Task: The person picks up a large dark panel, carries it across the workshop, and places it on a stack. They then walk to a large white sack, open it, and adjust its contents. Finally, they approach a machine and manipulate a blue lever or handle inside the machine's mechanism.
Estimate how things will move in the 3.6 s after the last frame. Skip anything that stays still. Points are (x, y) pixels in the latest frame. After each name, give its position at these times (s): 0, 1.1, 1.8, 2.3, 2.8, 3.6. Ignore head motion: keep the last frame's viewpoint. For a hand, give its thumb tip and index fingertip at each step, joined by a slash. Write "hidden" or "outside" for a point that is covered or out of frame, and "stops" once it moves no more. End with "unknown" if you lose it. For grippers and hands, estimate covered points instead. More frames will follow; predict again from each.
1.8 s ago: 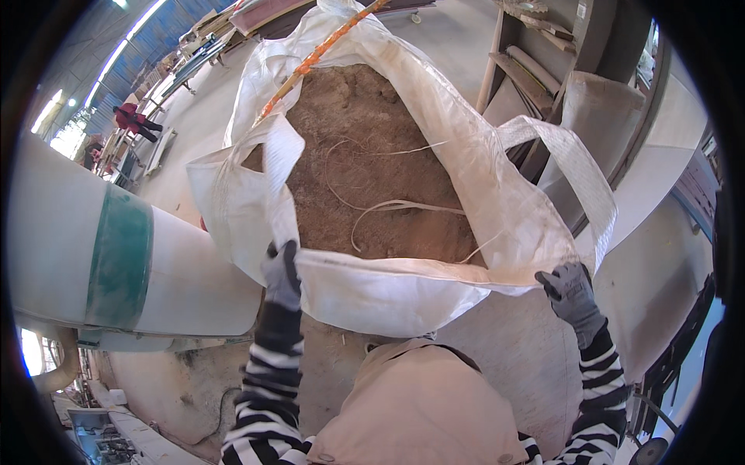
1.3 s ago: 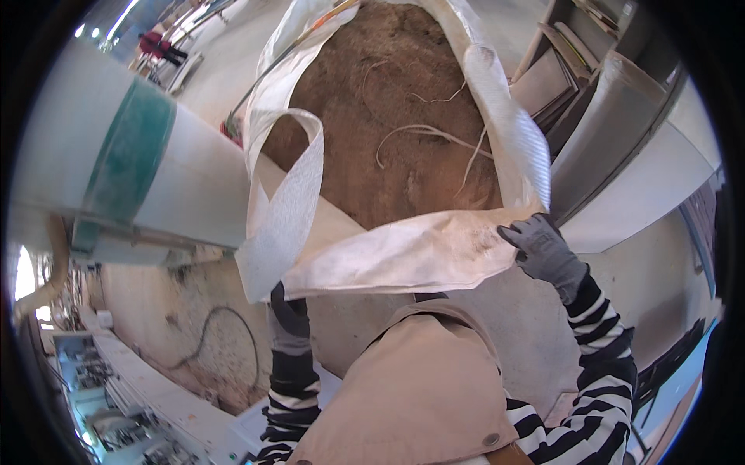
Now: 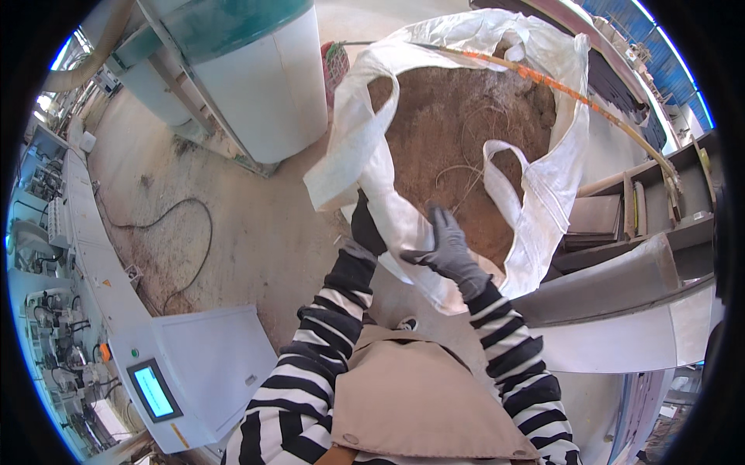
large white sack of sawdust: (454, 157) (455, 151) (453, 154) (498, 171) (550, 217) (565, 233)
left hand: (358, 190)/(392, 191) (394, 241)/(362, 205) (355, 215)/(349, 202) (370, 223)/(344, 202) (526, 284)/(520, 278) (529, 342)/(542, 301)
right hand: (405, 256)/(438, 204) (387, 279)/(396, 251) (498, 263)/(512, 255) (511, 320)/(510, 308) (494, 304)/(496, 288) (556, 316)/(549, 301)

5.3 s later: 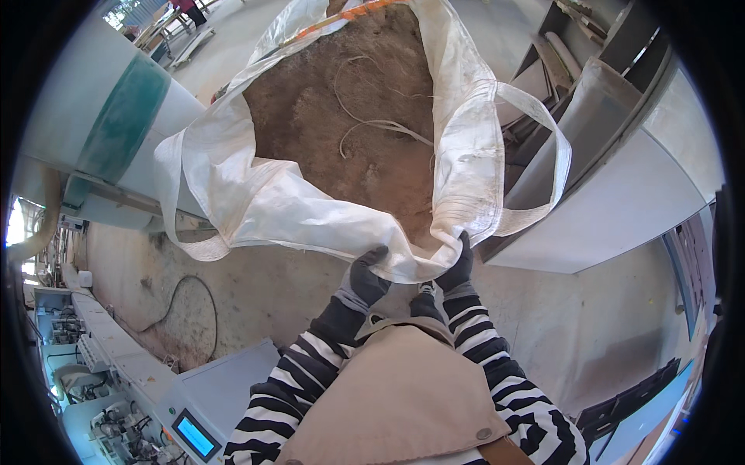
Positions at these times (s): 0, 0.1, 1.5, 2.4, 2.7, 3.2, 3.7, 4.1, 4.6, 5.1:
large white sack of sawdust: (349, 145) (350, 146) (388, 130) (387, 132) (376, 129) (307, 179) (307, 179) (307, 179) hidden hidden
left hand: (384, 251)/(390, 242) (390, 258)/(391, 245) (449, 264)/(449, 238) (472, 266)/(477, 245) (459, 272)/(461, 240) (324, 364)/(307, 348) (274, 395)/(269, 390) (205, 358)/(203, 356) (165, 345)/(166, 345) (139, 356)/(141, 358)
right hand: (465, 233)/(448, 224) (469, 232)/(450, 224) (520, 218)/(537, 214) (525, 229)/(519, 225) (526, 223)/(528, 219) (371, 275)/(367, 263) (229, 323)/(233, 321) (173, 261)/(179, 261) (160, 283)/(168, 285) (168, 258)/(172, 259)

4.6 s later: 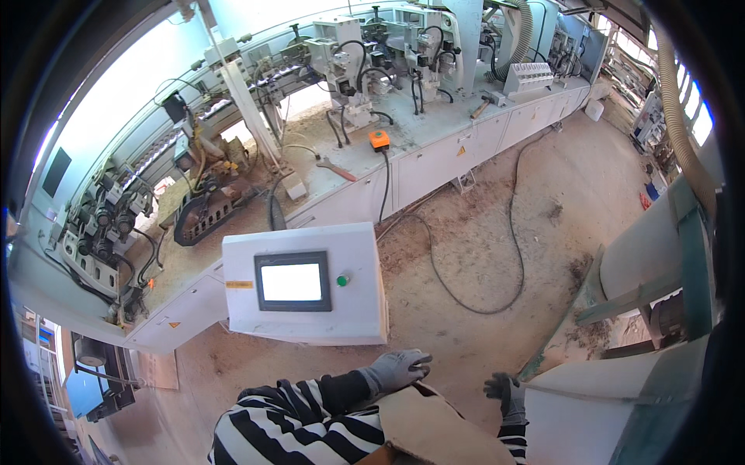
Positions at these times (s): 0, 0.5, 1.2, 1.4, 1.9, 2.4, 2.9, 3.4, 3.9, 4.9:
left hand: (423, 371)/(429, 356) (468, 261)/(466, 251) (456, 156)/(450, 151) (457, 125)/(447, 116) (423, 76)/(404, 73) (387, 59)/(372, 55) (385, 58)/(377, 53) (385, 61)/(379, 65) (381, 60)/(377, 54) (363, 60)/(363, 65)
right hand: (506, 377)/(496, 378) (537, 347)/(530, 353) (535, 178)/(528, 185) (543, 149)/(539, 152) (466, 27)/(467, 17) (424, 12)/(419, 5) stops

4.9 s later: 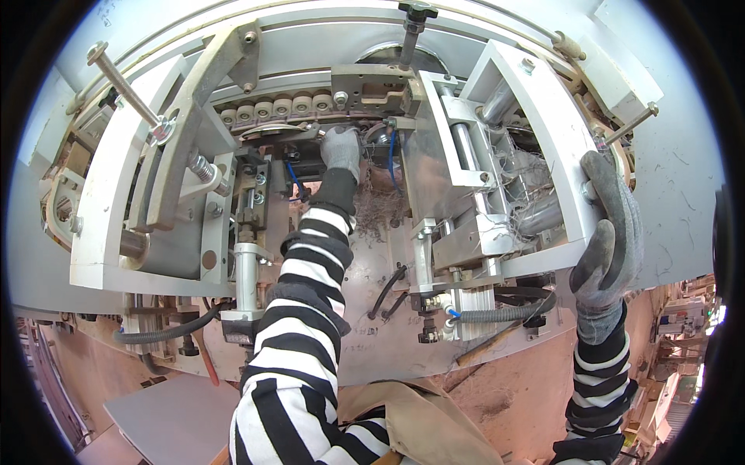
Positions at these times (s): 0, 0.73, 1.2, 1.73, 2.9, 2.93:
left hand: (352, 129)/(350, 137) (354, 152)/(347, 142) (373, 167)/(369, 168) (367, 260)/(350, 255) (364, 198)/(347, 192) (365, 212)/(346, 205)

